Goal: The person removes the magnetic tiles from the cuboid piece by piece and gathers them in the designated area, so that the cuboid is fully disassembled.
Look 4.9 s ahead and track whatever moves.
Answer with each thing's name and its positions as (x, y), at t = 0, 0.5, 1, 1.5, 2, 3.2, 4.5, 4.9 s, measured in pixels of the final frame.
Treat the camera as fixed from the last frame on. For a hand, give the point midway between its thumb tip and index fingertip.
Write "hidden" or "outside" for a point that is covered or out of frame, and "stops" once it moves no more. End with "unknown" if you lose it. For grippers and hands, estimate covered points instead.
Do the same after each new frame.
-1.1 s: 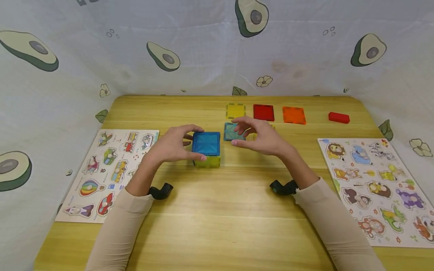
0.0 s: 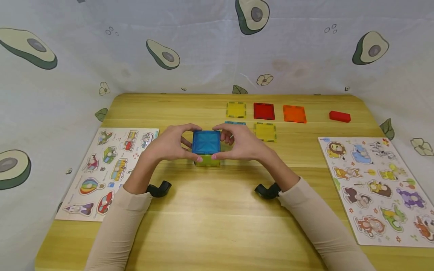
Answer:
dark blue square magnetic tile: (207, 142) (206, 143) (206, 143) (207, 143) (208, 143) (233, 137) (296, 138) (298, 136)
right hand: (220, 143) (218, 144) (218, 144) (218, 144) (221, 144) (247, 138) (308, 139) (310, 139)

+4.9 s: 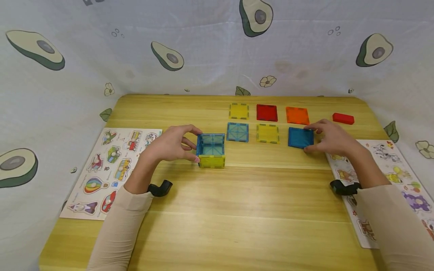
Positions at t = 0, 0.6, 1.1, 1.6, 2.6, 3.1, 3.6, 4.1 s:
yellow square magnetic tile: (212, 161) (212, 161) (213, 157) (214, 157) (213, 157) (213, 157) (214, 157) (218, 155)
left hand: (208, 147) (208, 147) (209, 143) (211, 137) stops
right hand: (313, 140) (308, 135) (281, 134) (250, 143) (223, 155) (221, 155) (222, 154) (229, 152)

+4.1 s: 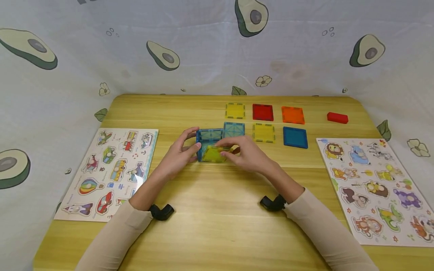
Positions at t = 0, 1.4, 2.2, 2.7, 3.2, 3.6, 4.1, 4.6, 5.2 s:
yellow square magnetic tile: (214, 154) (241, 152) (235, 157) stops
light blue translucent magnetic tile: (211, 135) (211, 135) (211, 135) (211, 135) (211, 135) (211, 135) (211, 135) (202, 139) (204, 137)
dark blue square magnetic tile: (199, 142) (191, 147) stops
left hand: (207, 135) (200, 145) (200, 146) (201, 147) stops
right hand: (225, 152) (253, 148) (247, 158) (247, 142) (234, 139) (228, 137) (222, 137) (217, 137) (220, 134)

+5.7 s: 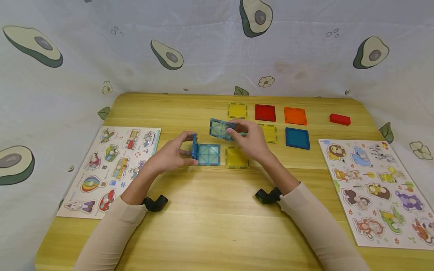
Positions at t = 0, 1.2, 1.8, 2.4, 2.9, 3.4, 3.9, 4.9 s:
light blue translucent magnetic tile: (222, 129) (267, 146) (269, 153) (269, 158) stops
right hand: (235, 127) (281, 138) (281, 153) (281, 160) (278, 148) (251, 145) (232, 149) (211, 152)

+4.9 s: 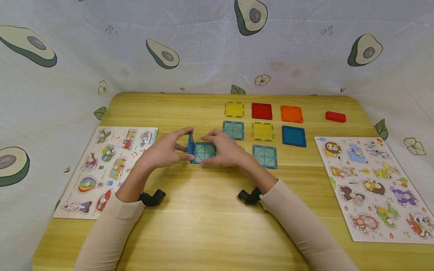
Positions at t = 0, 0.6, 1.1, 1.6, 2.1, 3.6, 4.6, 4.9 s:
light blue translucent magnetic tile: (204, 153) (201, 153) (201, 152) (213, 145) (238, 146) (294, 153) (296, 158) (296, 158)
right hand: (208, 151) (206, 154) (206, 153) (216, 147) (241, 146) (296, 156) (299, 161) (299, 161)

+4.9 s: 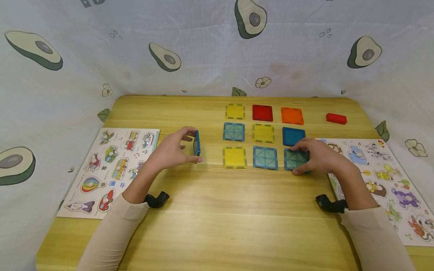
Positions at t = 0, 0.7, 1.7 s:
dark blue square magnetic tile: (197, 145) (229, 170) (237, 188)
left hand: (208, 145) (244, 171) (252, 190)

